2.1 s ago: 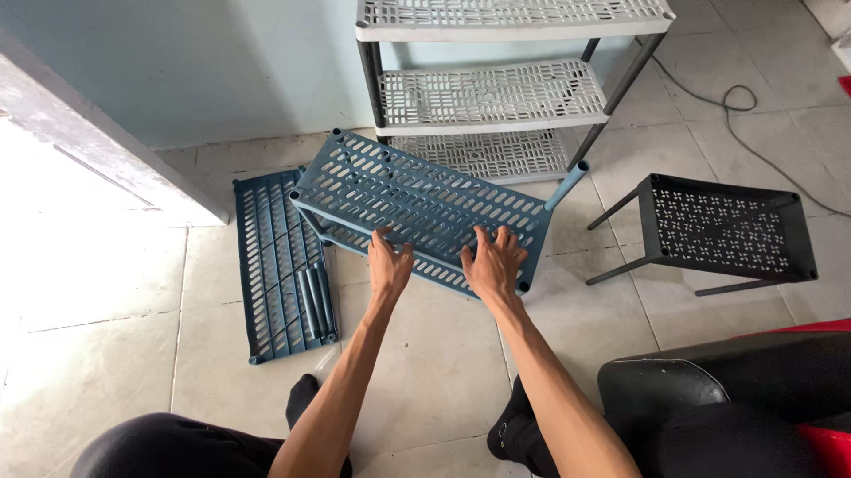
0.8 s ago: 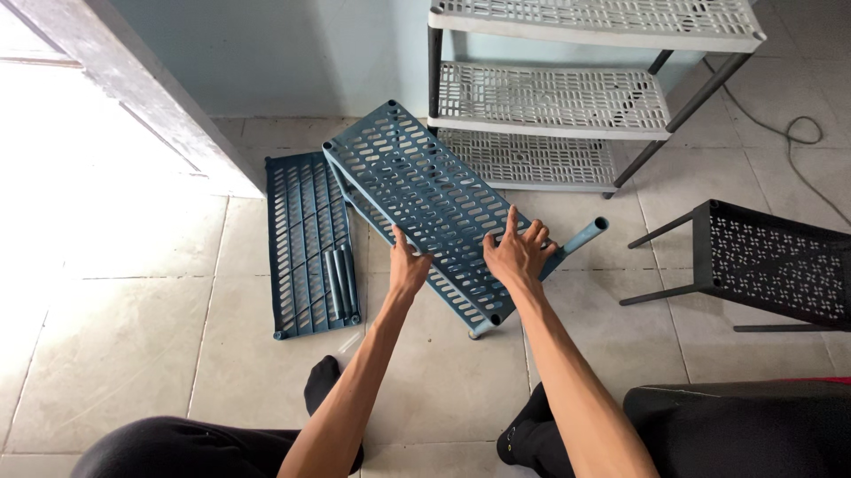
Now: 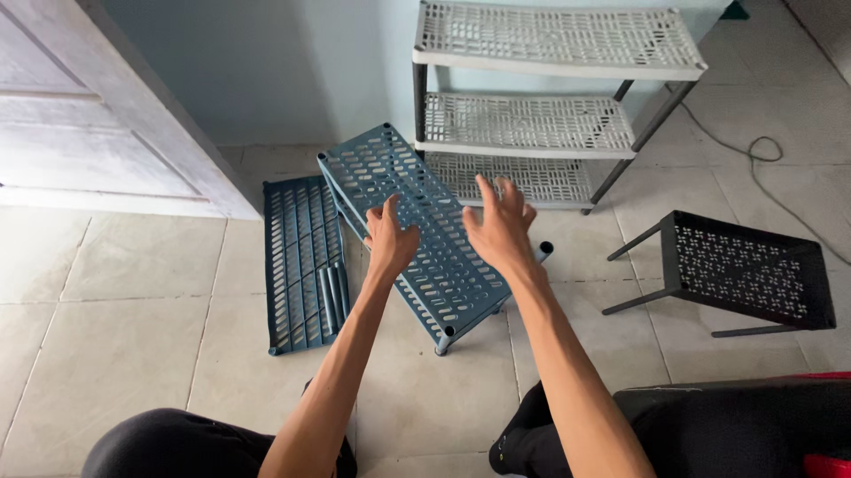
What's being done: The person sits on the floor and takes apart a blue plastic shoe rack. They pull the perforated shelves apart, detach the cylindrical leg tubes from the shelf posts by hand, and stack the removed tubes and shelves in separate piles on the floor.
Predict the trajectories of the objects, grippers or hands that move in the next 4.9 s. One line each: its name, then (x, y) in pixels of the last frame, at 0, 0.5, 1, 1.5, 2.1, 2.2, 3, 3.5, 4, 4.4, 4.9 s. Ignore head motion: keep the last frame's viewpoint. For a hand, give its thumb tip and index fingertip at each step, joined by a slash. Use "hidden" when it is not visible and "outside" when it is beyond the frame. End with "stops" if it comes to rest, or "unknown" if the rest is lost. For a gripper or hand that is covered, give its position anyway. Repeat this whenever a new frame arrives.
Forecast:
blue plastic shoe rack: (420, 228) (411, 233) (416, 228) (397, 207) (379, 190) stops
blue plastic leg tube: (536, 258) (523, 262) (526, 262) (481, 259) (453, 242) (449, 239) (441, 238) (444, 236) (446, 236) (445, 232) (445, 238)
left hand: (412, 231)/(395, 194) (418, 264)/(402, 222) (414, 278)/(373, 245) (372, 256)/(348, 223) (371, 249)/(349, 221) (377, 255)/(351, 225) (409, 268)/(397, 238) (411, 266)/(403, 238) stops
right hand: (463, 208)/(480, 172) (531, 219)/(515, 209) (509, 251)/(493, 252) (466, 257)/(462, 242) (443, 241)/(442, 224) (441, 239)/(439, 221) (423, 242)/(431, 240) (421, 228)/(434, 253) (426, 232)/(435, 247) (420, 225)/(431, 250) (420, 233)/(430, 250)

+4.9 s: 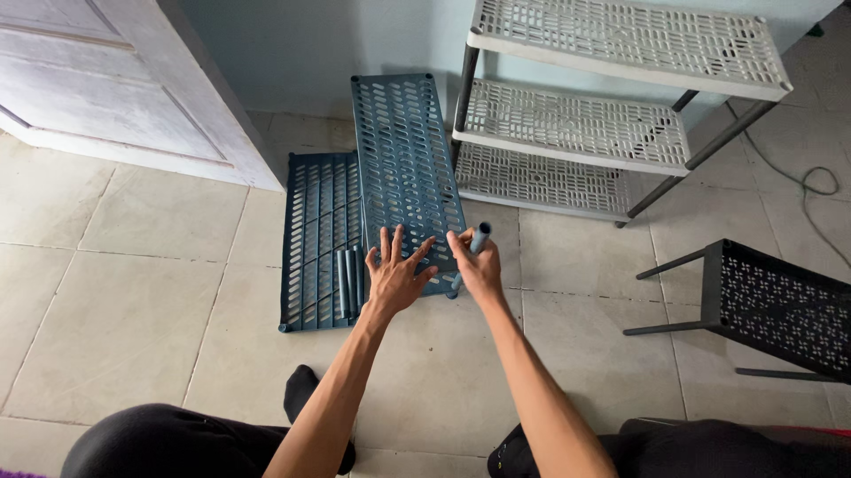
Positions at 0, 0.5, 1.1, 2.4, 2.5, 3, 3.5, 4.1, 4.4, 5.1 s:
blue plastic leg tube: (476, 244) (478, 232) (505, 228) (474, 236) (475, 238) (473, 235) (480, 232) (448, 216) (342, 206) (314, 273)
left hand: (436, 270)/(432, 240) (435, 270)/(431, 239) (429, 272)/(427, 243) (443, 272)/(435, 254) (443, 271)/(434, 251) (442, 269)/(435, 251) (443, 266)/(439, 251) (433, 263)/(428, 247) (345, 247)/(341, 234) (316, 300)/(310, 297)
right hand: (451, 236)/(458, 254) (448, 231)/(467, 254) (495, 226)/(482, 231) (474, 239)/(469, 225) (476, 242)/(472, 225) (477, 240)/(474, 219) (480, 237)/(477, 220) (445, 227)/(441, 223) (396, 231)/(383, 230) (353, 310)/(357, 280)

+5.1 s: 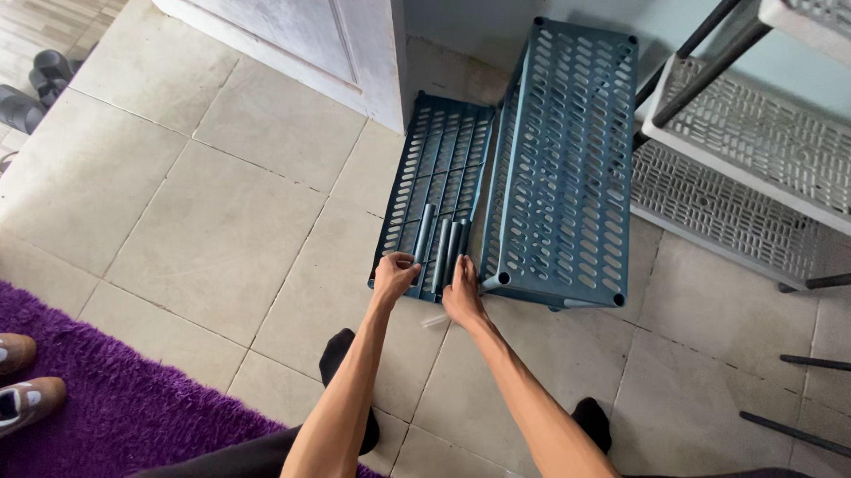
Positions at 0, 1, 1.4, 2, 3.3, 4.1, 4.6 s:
blue plastic shoe rack: (566, 165) (566, 165) (566, 165) (566, 165) (574, 187) (569, 191) (570, 197)
blue plastic leg tube: (423, 236) (432, 254) (445, 265) stops
left hand: (418, 266)/(411, 259) (427, 265)/(421, 254) (439, 238)/(437, 230) (560, 269)/(564, 254) (538, 286)/(521, 247) (528, 273)/(520, 263) (537, 285)/(529, 256)
right hand: (450, 286)/(463, 256) (444, 284)/(463, 249) (457, 283)/(481, 240) (618, 305)/(640, 272) (627, 320)/(652, 292) (648, 334)/(661, 309) (664, 340)/(668, 315)

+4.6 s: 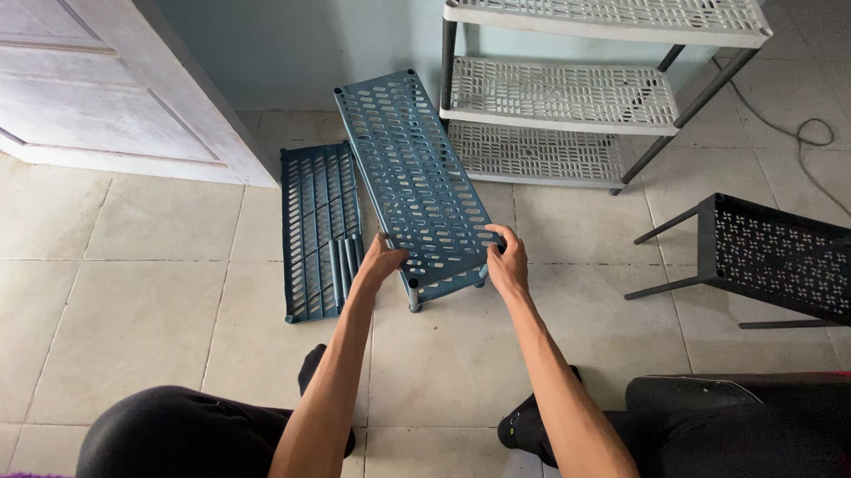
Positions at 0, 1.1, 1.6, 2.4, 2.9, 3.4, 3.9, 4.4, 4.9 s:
blue plastic shoe rack: (415, 182) (416, 184) (410, 183) (402, 159) stops
left hand: (407, 252)/(397, 235) (401, 251)/(387, 235) (386, 242)/(379, 229) (369, 213)/(359, 201) (374, 248)/(351, 215) (392, 260)/(396, 211) (381, 247)/(394, 200) (386, 247)/(383, 201) (386, 250)/(382, 203)
right hand: (492, 245)/(488, 227) (480, 245)/(494, 229) (462, 245)/(467, 243) (442, 229)/(450, 209) (440, 245)/(445, 225) (429, 244)/(438, 236) (421, 248)/(423, 250) (425, 240)/(430, 233) (421, 241)/(422, 244)

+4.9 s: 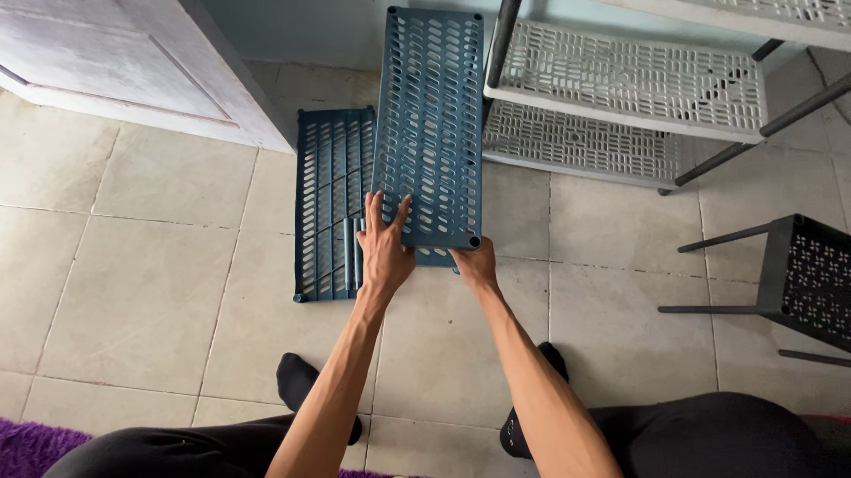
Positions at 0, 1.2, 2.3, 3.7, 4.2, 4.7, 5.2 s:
blue plastic shoe rack: (429, 138) (432, 149) (432, 195) (459, 148) (468, 150) stops
left hand: (406, 248)/(408, 198) (410, 239)/(360, 178) (374, 163)/(365, 125) (479, 71)/(466, 48) (482, 71)/(478, 53) stops
right hand: (445, 240)/(446, 242) (469, 228)/(470, 214) (494, 160)/(492, 183) (512, 76)/(507, 102) (519, 85)/(524, 115) (521, 82)/(516, 119) (524, 79)/(525, 95)

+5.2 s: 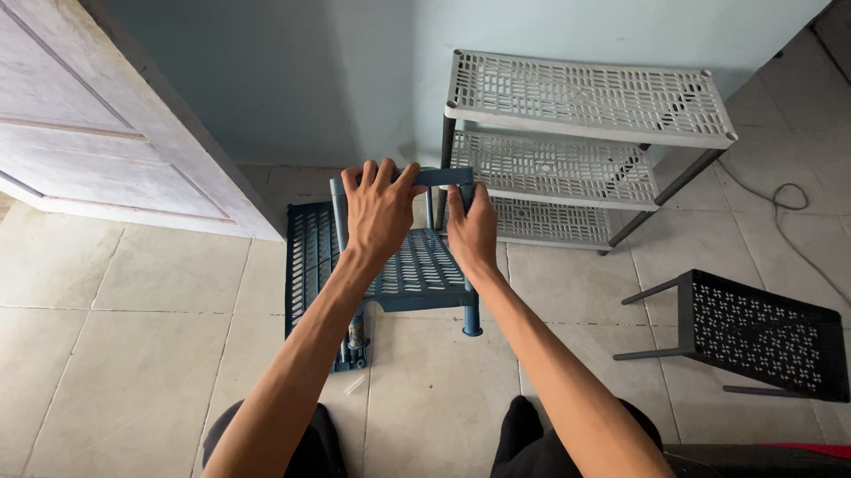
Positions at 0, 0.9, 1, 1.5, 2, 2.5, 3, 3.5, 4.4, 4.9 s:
blue plastic shoe rack: (415, 242) (413, 241) (412, 241) (406, 238) (409, 240) (407, 245) (400, 253) (405, 254) stops
left hand: (420, 187)/(413, 176) (420, 185)/(413, 172) (417, 183)/(411, 172) (411, 178)/(406, 163) (413, 182)/(409, 167) (349, 193)/(304, 154) (345, 216)/(351, 219) (342, 211)/(360, 229) (340, 216)/(360, 233) (344, 213)/(363, 237)
right hand: (451, 187)/(455, 196) (450, 184)/(450, 211) (448, 184)/(448, 211) (452, 189)/(452, 213) (456, 188)/(457, 203) (458, 187)/(465, 190) (396, 207)/(401, 162) (371, 200)/(375, 177) (366, 194)/(379, 177) (366, 192)/(378, 174)

